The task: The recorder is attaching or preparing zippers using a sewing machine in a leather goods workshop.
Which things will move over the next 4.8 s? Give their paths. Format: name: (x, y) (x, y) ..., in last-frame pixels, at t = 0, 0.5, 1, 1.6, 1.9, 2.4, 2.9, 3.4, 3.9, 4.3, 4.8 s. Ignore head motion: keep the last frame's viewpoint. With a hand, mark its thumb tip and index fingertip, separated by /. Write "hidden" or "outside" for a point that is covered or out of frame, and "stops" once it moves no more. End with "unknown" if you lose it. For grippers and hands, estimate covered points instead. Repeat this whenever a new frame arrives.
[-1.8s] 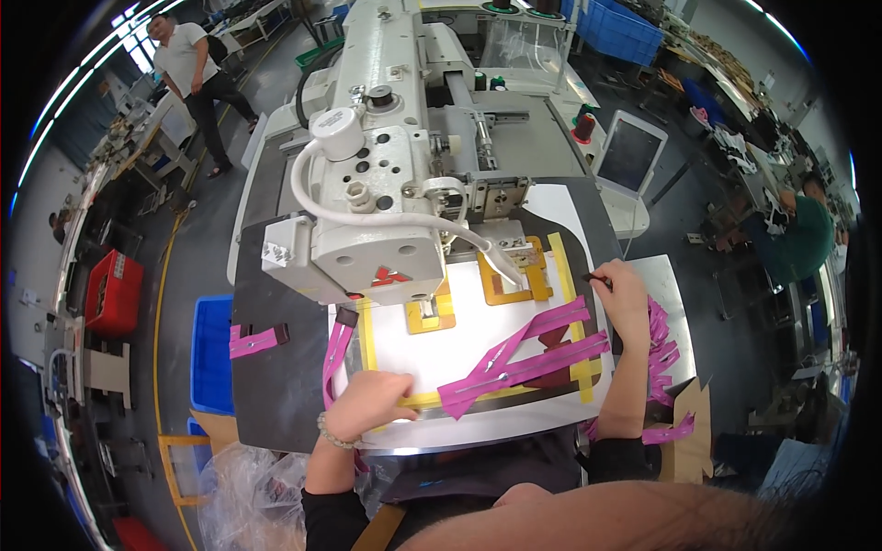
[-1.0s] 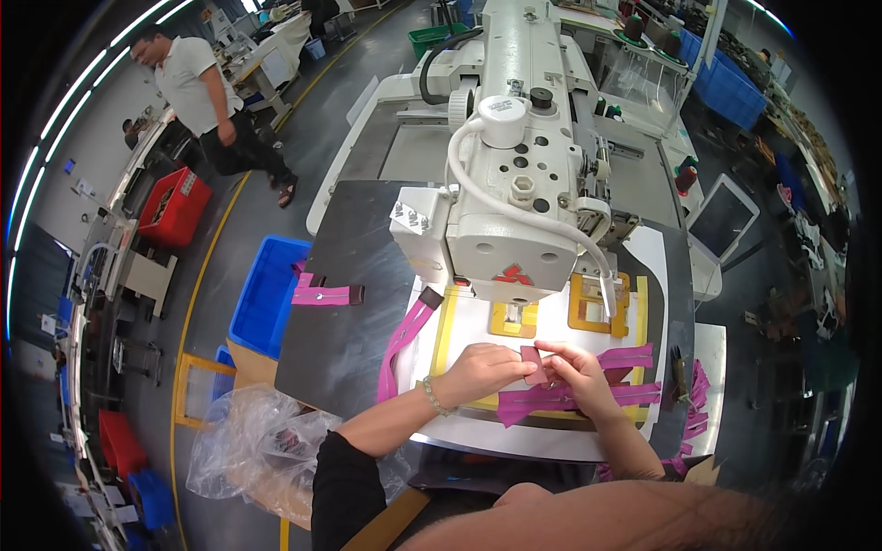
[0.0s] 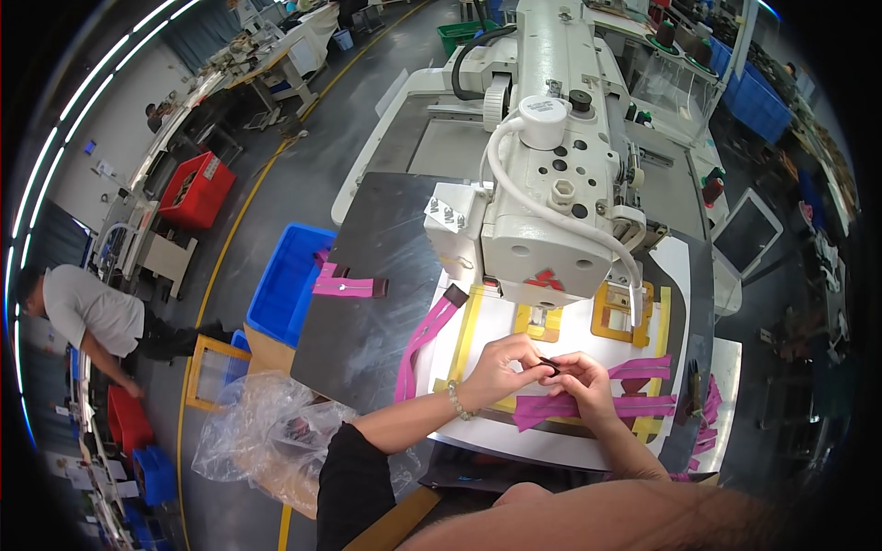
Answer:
left hand: (546, 375)/(535, 371) (549, 375)/(537, 364) (546, 373)/(534, 370) (543, 369)/(524, 371) (541, 369)/(520, 371) (538, 367)/(528, 361) (532, 365)/(528, 362) (535, 362)/(527, 361) stops

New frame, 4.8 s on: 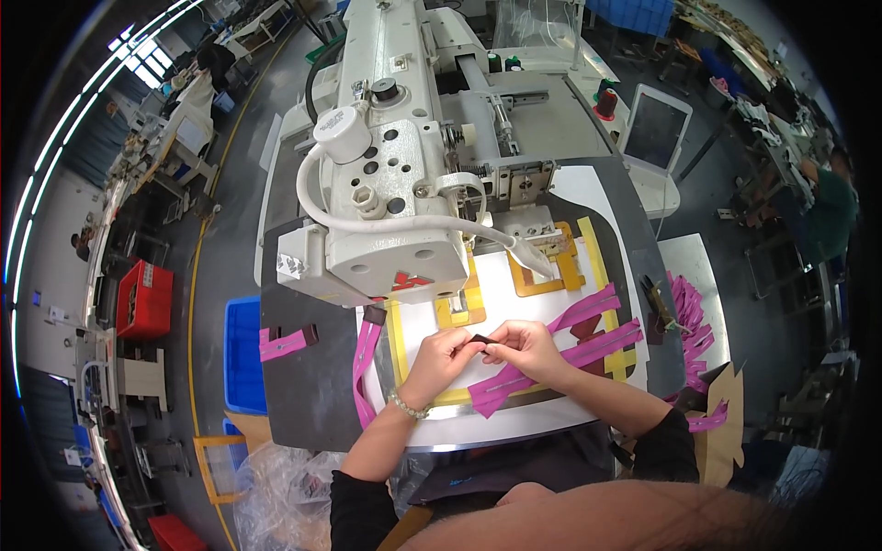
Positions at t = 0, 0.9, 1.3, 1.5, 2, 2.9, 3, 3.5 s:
small dark brown leather tab: (481, 340) (484, 343) (486, 335) (486, 336) (485, 341) (469, 335) (459, 306) (463, 297)
left hand: (481, 345)/(468, 349) (483, 350)/(474, 354) (489, 349)/(493, 346) (483, 349)/(487, 346) (482, 341)/(479, 345) (467, 334)/(458, 340) (456, 321)/(449, 324) (460, 325)/(456, 307)
right hand: (488, 348)/(486, 347) (490, 353)/(496, 355) (491, 342)/(496, 347) (491, 345)/(496, 349) (488, 348)/(495, 351) (472, 338)/(486, 340) (462, 317)/(477, 321) (463, 296)/(473, 304)

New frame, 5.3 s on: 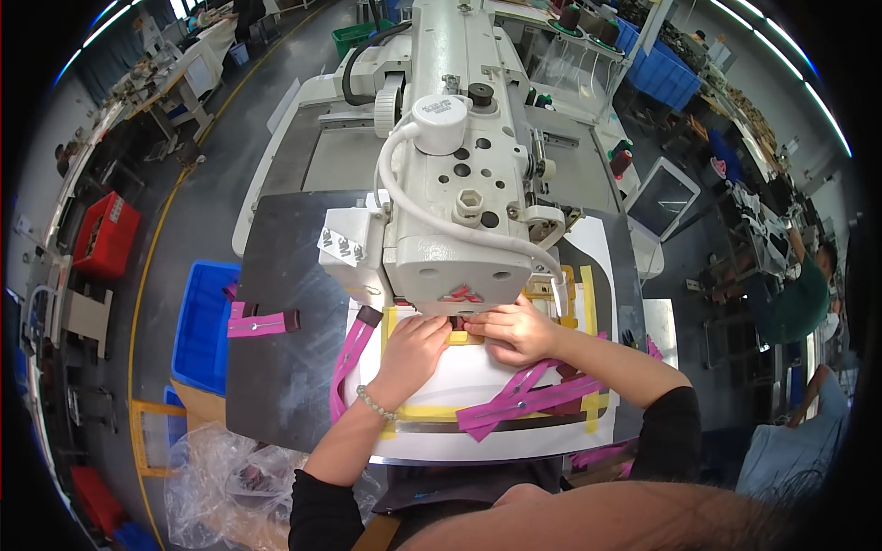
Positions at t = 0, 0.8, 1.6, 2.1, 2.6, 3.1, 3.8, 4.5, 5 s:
pink zipper: (537, 399) (537, 399) (537, 399) (538, 398) (532, 339) (520, 317) (518, 320) (526, 319) (528, 326)
right hand: (496, 348)/(472, 328) (493, 340)/(477, 322) (524, 385)/(519, 372) (522, 414)/(520, 404) (523, 332)/(519, 333) (514, 309)/(512, 307) (480, 283)/(482, 270) (523, 332)/(504, 321) (518, 337)/(498, 324)

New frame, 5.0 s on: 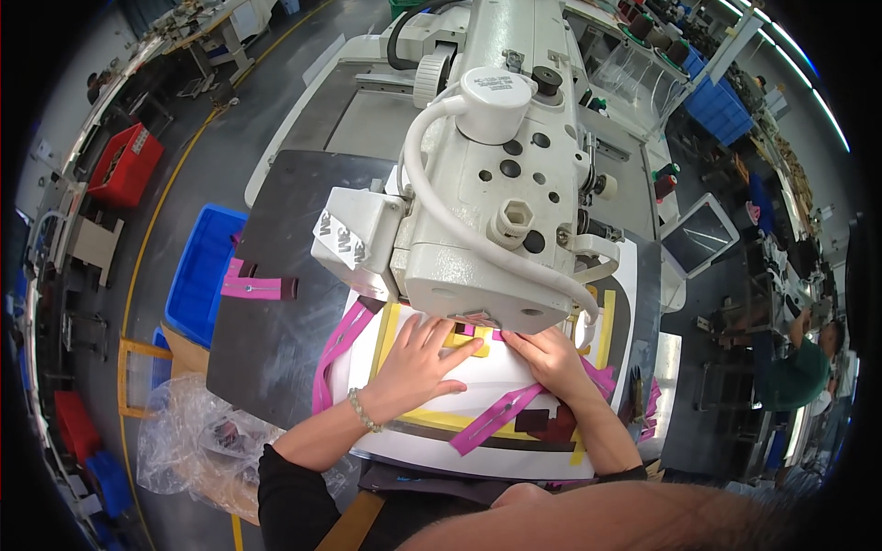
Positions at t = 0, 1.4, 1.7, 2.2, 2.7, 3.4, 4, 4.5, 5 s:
pink zipper: (537, 342) (601, 376) (601, 375) (603, 377) (602, 374) (601, 371) (599, 379) stops
left hand: (463, 387)/(482, 343) (464, 389)/(452, 361) (458, 390)/(446, 364) (463, 394)/(459, 370) (458, 390)/(476, 349) (452, 396)/(450, 364) (463, 389)/(462, 358) stops
right hand: (525, 351)/(507, 333) (523, 356)/(505, 336) (521, 359)/(505, 339) (521, 359)/(507, 337) (479, 343)/(473, 339) (506, 366)/(491, 344) (517, 361)/(513, 346) stops

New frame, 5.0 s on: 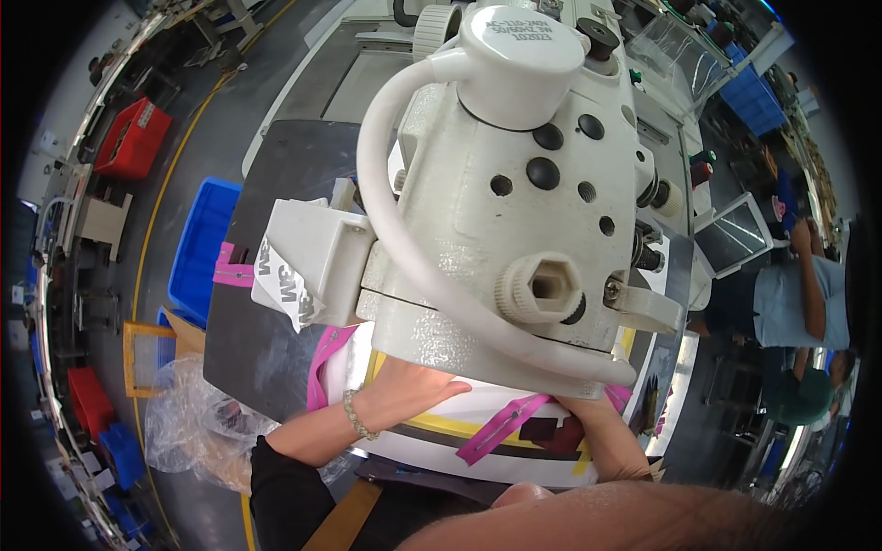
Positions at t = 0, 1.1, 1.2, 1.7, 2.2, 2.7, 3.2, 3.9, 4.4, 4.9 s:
pink zipper: (617, 395) (622, 392) (620, 390) (614, 387) (576, 358) (576, 353) (576, 358) (568, 352) (564, 346) (563, 346)
left hand: (467, 390)/(469, 350) (463, 397)/(467, 357) (455, 398)/(461, 357) (465, 389)/(475, 348) (452, 366)/(471, 323) (450, 344)/(469, 325) (452, 347)/(471, 328) (461, 346)/(472, 324) (446, 339)/(455, 303) (443, 334)/(466, 312)
right hand: (530, 367)/(524, 345) (533, 362)/(518, 335) (531, 360)/(513, 335) (530, 360)/(521, 342) (511, 361)/(500, 338) (509, 354)/(501, 337) (511, 361)/(499, 339) (483, 350)/(484, 323) stops

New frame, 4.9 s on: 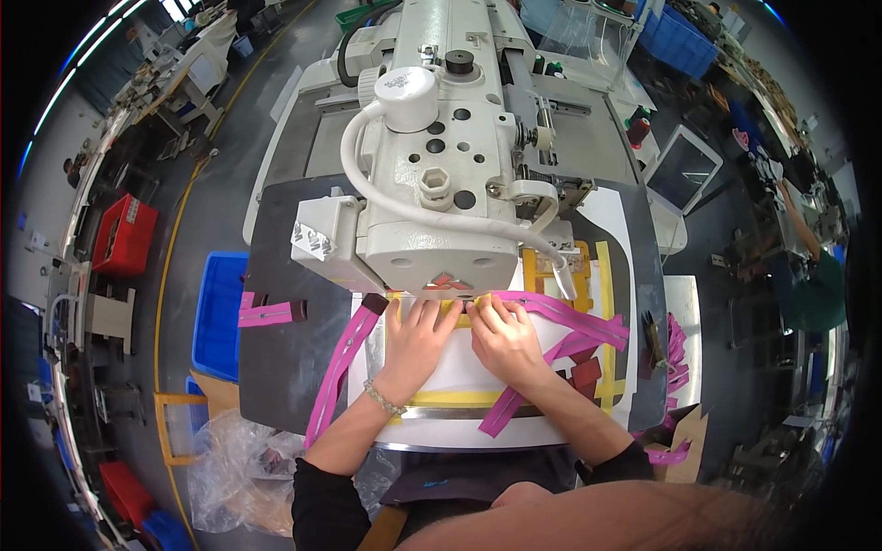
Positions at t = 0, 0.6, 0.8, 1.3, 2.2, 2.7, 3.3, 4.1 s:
pink zipper: (549, 307) (549, 306) (547, 306) (548, 304) (547, 291) (554, 289) (552, 303) (546, 301)
pink zipper with dark leather end: (339, 364) (339, 364) (339, 364) (339, 364) (348, 299) (316, 342) (310, 361) (300, 353)
left hand: (443, 326)/(457, 302) (440, 324)/(453, 302) (440, 323)/(455, 301) (440, 321)/(455, 300) (428, 307)/(423, 282) (433, 301)/(437, 275) (448, 326)/(438, 270) (448, 323)/(436, 278)
right hand: (481, 327)/(474, 304) (480, 327)/(473, 302) (480, 326)/(473, 301) (479, 325)/(473, 301) (475, 311)/(472, 303) (484, 311)/(480, 302) (481, 332)/(482, 319) (498, 253)/(510, 228)

